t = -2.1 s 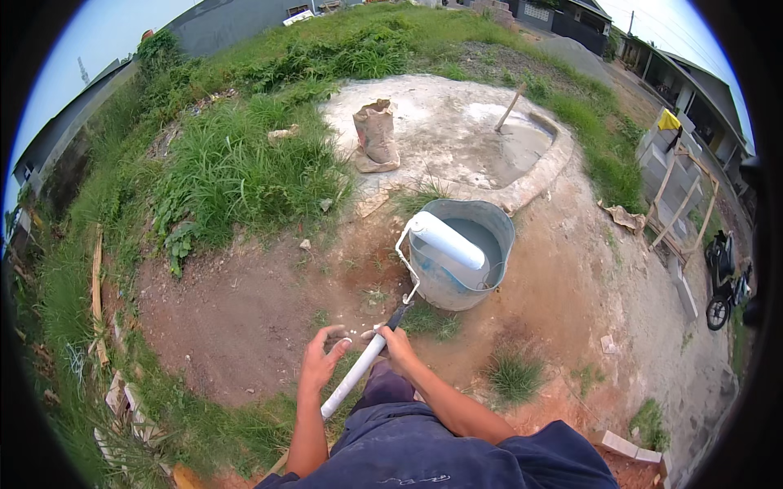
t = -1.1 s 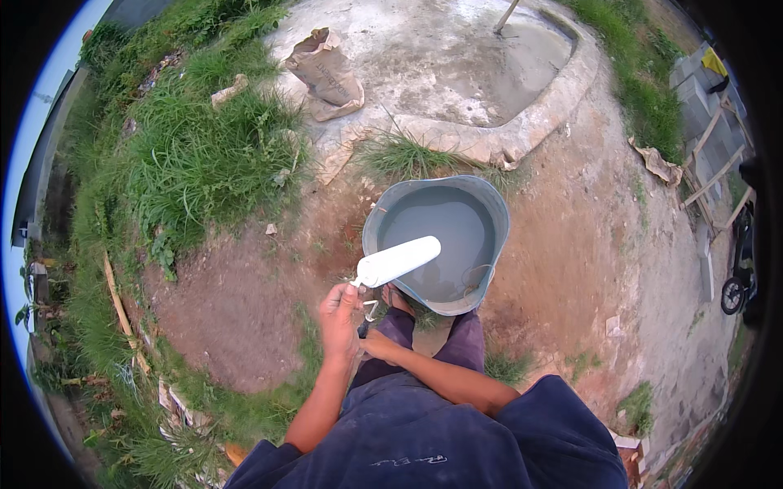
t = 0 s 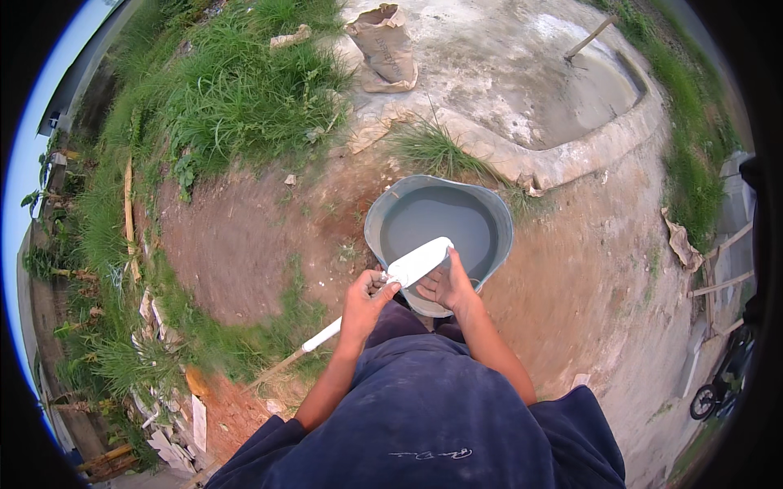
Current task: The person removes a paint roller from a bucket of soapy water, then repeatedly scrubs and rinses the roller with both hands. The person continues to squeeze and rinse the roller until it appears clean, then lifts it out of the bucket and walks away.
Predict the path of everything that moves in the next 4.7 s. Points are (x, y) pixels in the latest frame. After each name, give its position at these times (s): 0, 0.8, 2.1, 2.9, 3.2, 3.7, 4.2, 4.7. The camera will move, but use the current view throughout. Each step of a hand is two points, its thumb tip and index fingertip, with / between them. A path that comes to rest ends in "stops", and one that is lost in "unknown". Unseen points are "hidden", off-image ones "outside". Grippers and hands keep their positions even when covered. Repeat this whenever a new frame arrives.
light blue paint roller sleeve: (420, 262) (437, 288) (435, 255) (442, 251) (441, 250) (441, 253) (443, 255) (486, 253)
wire paint roller frame with extension pole: (335, 328) (388, 301) (404, 274) (420, 270) (422, 269) (375, 303) (357, 295) (332, 284)
left hand: (398, 284)/(390, 282) (414, 304)/(401, 310) (420, 272)/(411, 275) (433, 270)/(423, 272) (433, 270)/(426, 272) (430, 268)/(421, 268) (436, 271)/(427, 273) (331, 278)/(316, 281)
right hand: (451, 246)/(425, 263) (493, 269)/(483, 277) (431, 266)/(415, 269) (437, 257)/(431, 261) (439, 255)/(434, 260) (450, 261)/(424, 272) (442, 247)/(435, 251) (477, 240)/(477, 248)

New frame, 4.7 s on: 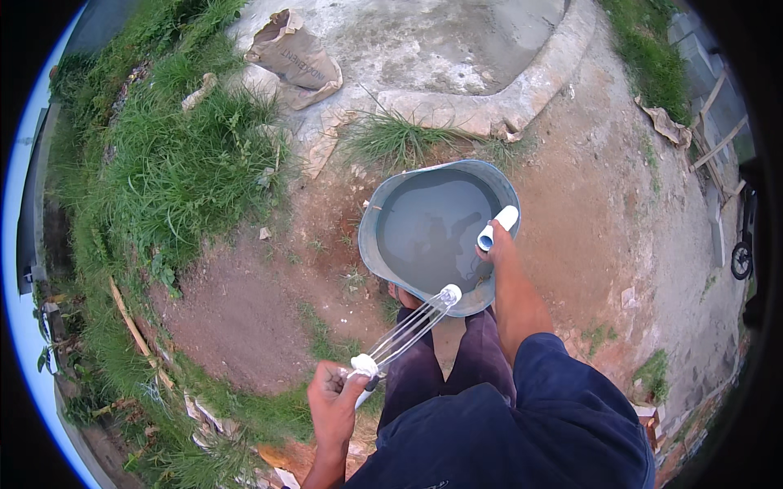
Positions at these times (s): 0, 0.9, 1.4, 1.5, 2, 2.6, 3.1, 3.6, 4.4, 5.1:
light blue paint roller sleeve: (498, 227) (416, 210) stops
wire paint roller frame with extension pole: (367, 373) (321, 248) (361, 259) (367, 262) (361, 263) (334, 267) (335, 283) (332, 284) (340, 272) (352, 267)
left hand: (363, 369)/(348, 375) (273, 202)/(276, 209) (323, 209)/(325, 217) (334, 209)/(336, 219) (340, 222)/(341, 224) (301, 220)/(309, 228) (312, 248)/(315, 248) (323, 253)/(329, 268) (356, 249)/(354, 250) (348, 253)/(344, 251)
right hand: (484, 220)/(486, 227) (470, 252)/(478, 257) (428, 236)/(428, 230) (421, 229)/(416, 224) (414, 215)/(409, 225) (395, 214)/(394, 224) (393, 234)/(391, 246) (384, 220)/(376, 233) (428, 250)/(422, 262) (449, 247)/(450, 254)

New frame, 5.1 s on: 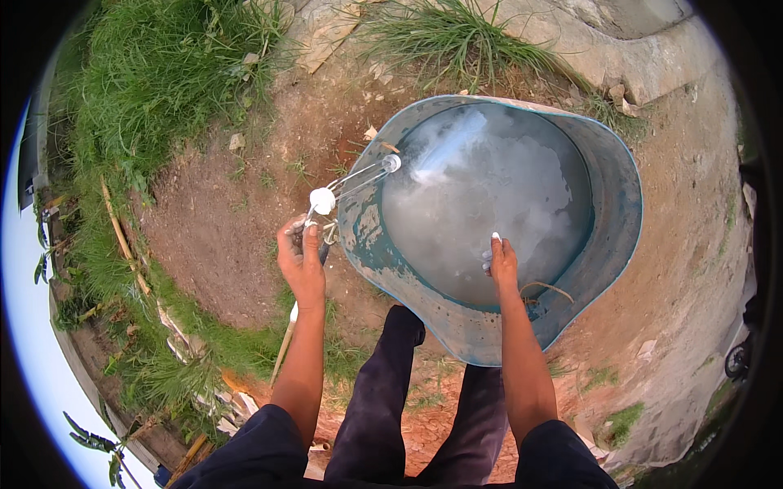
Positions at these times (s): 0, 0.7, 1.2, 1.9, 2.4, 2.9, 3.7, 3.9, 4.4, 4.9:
light blue paint roller sleeve: (449, 147) (461, 213) (466, 230) (474, 228) (479, 214) (516, 196) (508, 213) (534, 192) (526, 189) (519, 181)
left hand: (317, 228)/(312, 221) (457, 227)/(446, 226) (469, 214)/(477, 216) (464, 212)/(478, 208) (465, 183)/(480, 184) (471, 148)/(500, 145) (536, 153)/(543, 153) (547, 153)/(557, 145) (550, 222)/(544, 160) (537, 185)/(531, 146)
right hand: (494, 237)/(491, 243) (462, 206)/(466, 202) (474, 222)/(483, 206) (474, 211)/(486, 201) (487, 215)/(495, 199) (509, 195)/(505, 194) (506, 219)/(527, 198) (525, 210)/(569, 175) (573, 180)/(570, 171) (554, 192)/(584, 171)

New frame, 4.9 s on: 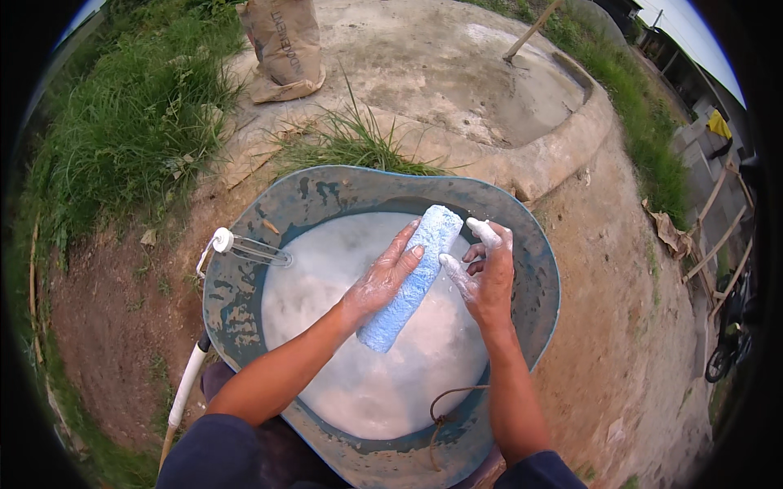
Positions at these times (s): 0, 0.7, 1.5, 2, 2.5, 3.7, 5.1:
light blue paint roller sleeve: (411, 279) (421, 281) (417, 291) (418, 274) (409, 280) (385, 272) (406, 340)
left hand: (421, 247)/(415, 224) (438, 277)/(428, 232) (440, 289)/(432, 238) (430, 279)/(429, 236) (434, 265)/(432, 234) (371, 246)/(381, 252) (389, 310)/(406, 313)
right hand: (446, 261)/(471, 222) (458, 263)/(463, 256) (459, 267)/(468, 262) (456, 268)/(468, 265) (477, 256)/(482, 250) (389, 281)/(398, 278) (392, 309)/(399, 301)

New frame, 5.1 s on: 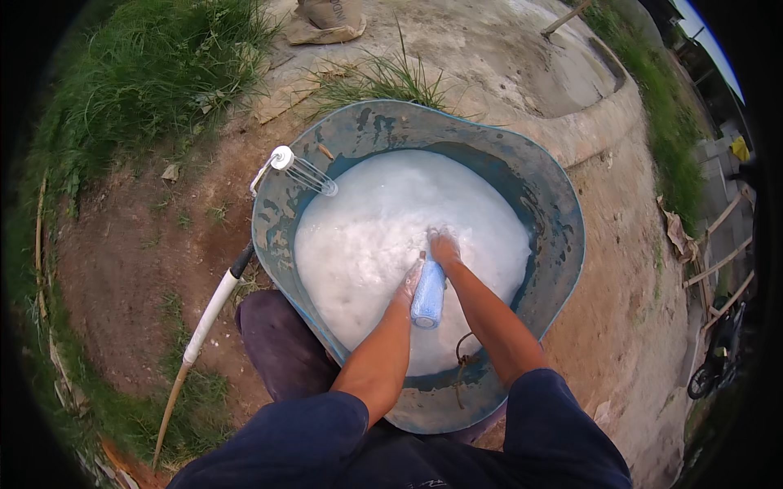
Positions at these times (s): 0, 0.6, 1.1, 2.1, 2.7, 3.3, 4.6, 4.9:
light blue paint roller sleeve: (429, 284) (420, 256) (424, 245) (417, 226) (425, 231) (423, 228) (434, 230) (435, 235)
left hand: (416, 252)/(431, 257) (407, 220)/(427, 226) (414, 218)/(436, 224) (407, 178)/(419, 182) (422, 184)/(436, 191) (421, 181)/(432, 184) (443, 187)/(433, 173) (448, 193)/(440, 181)
right hand: (420, 251)/(427, 244) (417, 225)/(420, 227) (421, 283)/(424, 257) (434, 262)/(434, 246) (437, 260)/(436, 257) (431, 277)/(434, 263) (434, 275)/(444, 275) (434, 272)/(439, 277)

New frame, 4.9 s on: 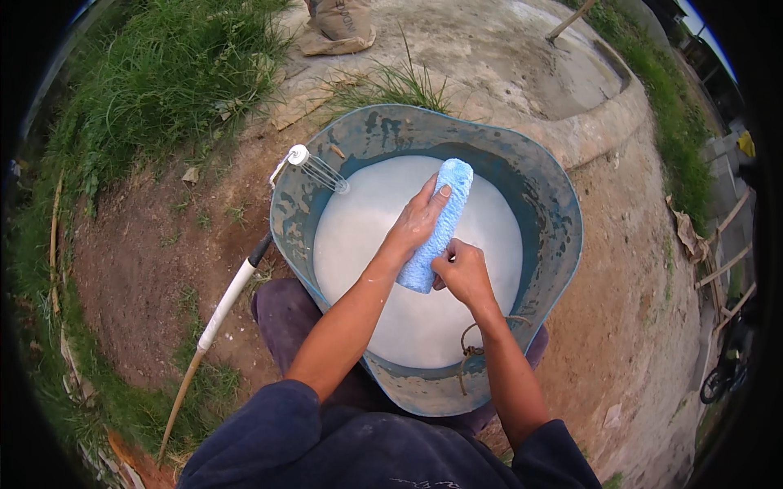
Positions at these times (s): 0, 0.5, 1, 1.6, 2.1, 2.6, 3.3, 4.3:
light blue paint roller sleeve: (438, 226) (432, 219) (449, 184) (432, 211) (438, 212) (442, 217) (429, 210) (441, 222)
left hand: (448, 186)/(442, 178) (430, 173)/(446, 184) (460, 195)/(425, 157) (438, 179)/(408, 150) (456, 190)/(415, 141) (461, 196)/(428, 148) (441, 182)/(408, 147) (457, 198)/(431, 156)
right hand: (437, 260)/(442, 266) (458, 264)/(452, 267) (478, 205)/(466, 202) (461, 276)/(464, 265) (452, 274)/(457, 269) (455, 274)/(454, 277) (594, 242)/(607, 231) (489, 278)/(487, 283)

